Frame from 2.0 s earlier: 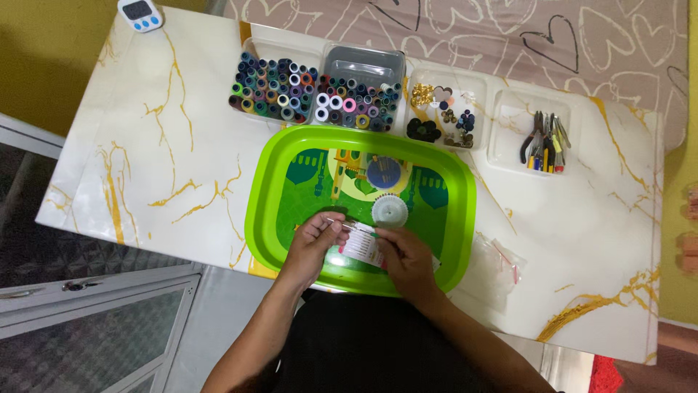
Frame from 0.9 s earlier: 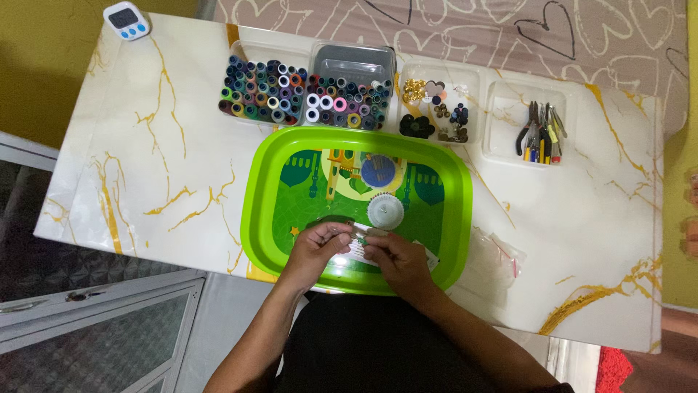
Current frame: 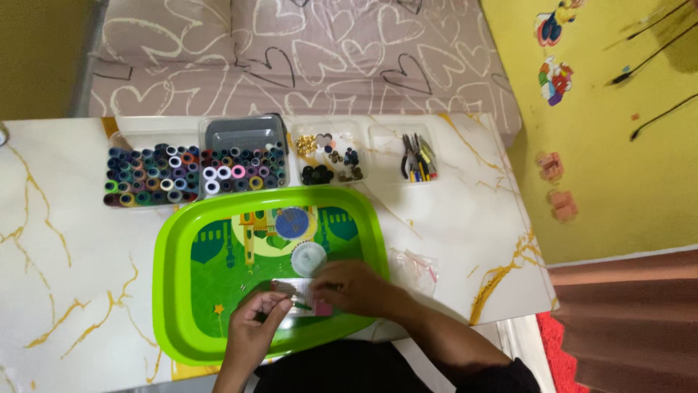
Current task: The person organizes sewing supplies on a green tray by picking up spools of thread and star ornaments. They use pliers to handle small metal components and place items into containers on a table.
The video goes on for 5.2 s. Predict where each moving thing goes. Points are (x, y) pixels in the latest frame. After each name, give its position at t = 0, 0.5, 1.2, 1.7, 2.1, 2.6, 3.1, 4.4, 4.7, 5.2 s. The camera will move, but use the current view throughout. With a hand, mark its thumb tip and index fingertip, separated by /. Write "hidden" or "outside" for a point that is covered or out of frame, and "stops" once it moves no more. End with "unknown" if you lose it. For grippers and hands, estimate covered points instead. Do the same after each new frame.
small green-handled tool: (297, 303) (296, 305) (295, 304) (300, 309) (320, 281) hidden hidden hidden hidden hidden
left hand: (288, 305)/(287, 301) (289, 304)/(290, 301) (287, 302)/(289, 298) (291, 307)/(293, 300) (297, 302)/(299, 289) (282, 302)/(280, 290) (279, 304)/(278, 292) stops
right hand: (321, 292)/(317, 287) (415, 164)/(415, 161) (408, 131)/(412, 126) (331, 279)/(328, 272) (334, 279)/(332, 270) (433, 171)/(435, 168) (428, 164)/(428, 164) (426, 164)/(425, 167) (425, 164)/(426, 163) (420, 188)/(416, 183)

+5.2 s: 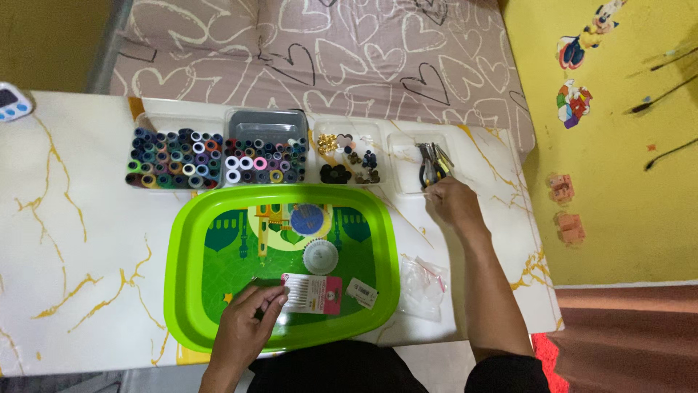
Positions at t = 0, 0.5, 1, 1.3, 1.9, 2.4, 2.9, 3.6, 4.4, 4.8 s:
pink and white needle pack: (312, 294) (312, 294) (312, 294) (312, 294) (304, 307) stops
left hand: (285, 300)/(284, 290) (283, 296)/(282, 287) (256, 285)/(254, 275) (256, 283)/(254, 278) (251, 284)/(252, 282) (257, 294)/(255, 283) (259, 301)/(262, 292) (259, 302)/(256, 294) (279, 303)/(276, 291) (277, 305)/(275, 292)
right hand: (430, 196)/(427, 191) (418, 195)/(416, 188) (323, 283)/(323, 278) (305, 293)/(307, 291) (285, 286)/(285, 279) (284, 284)/(280, 274) (282, 289)/(279, 286) (278, 295)/(274, 289) (445, 155)/(443, 157) (439, 156)/(437, 159)

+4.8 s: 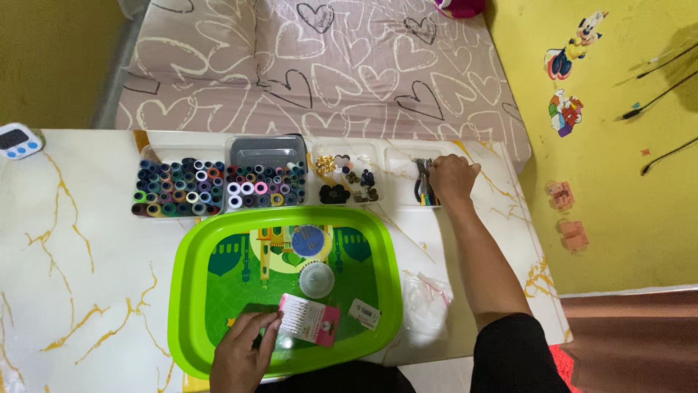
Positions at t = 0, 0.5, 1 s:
right hand: (436, 168)/(435, 170) (439, 176)/(439, 171) (357, 302)/(356, 295)

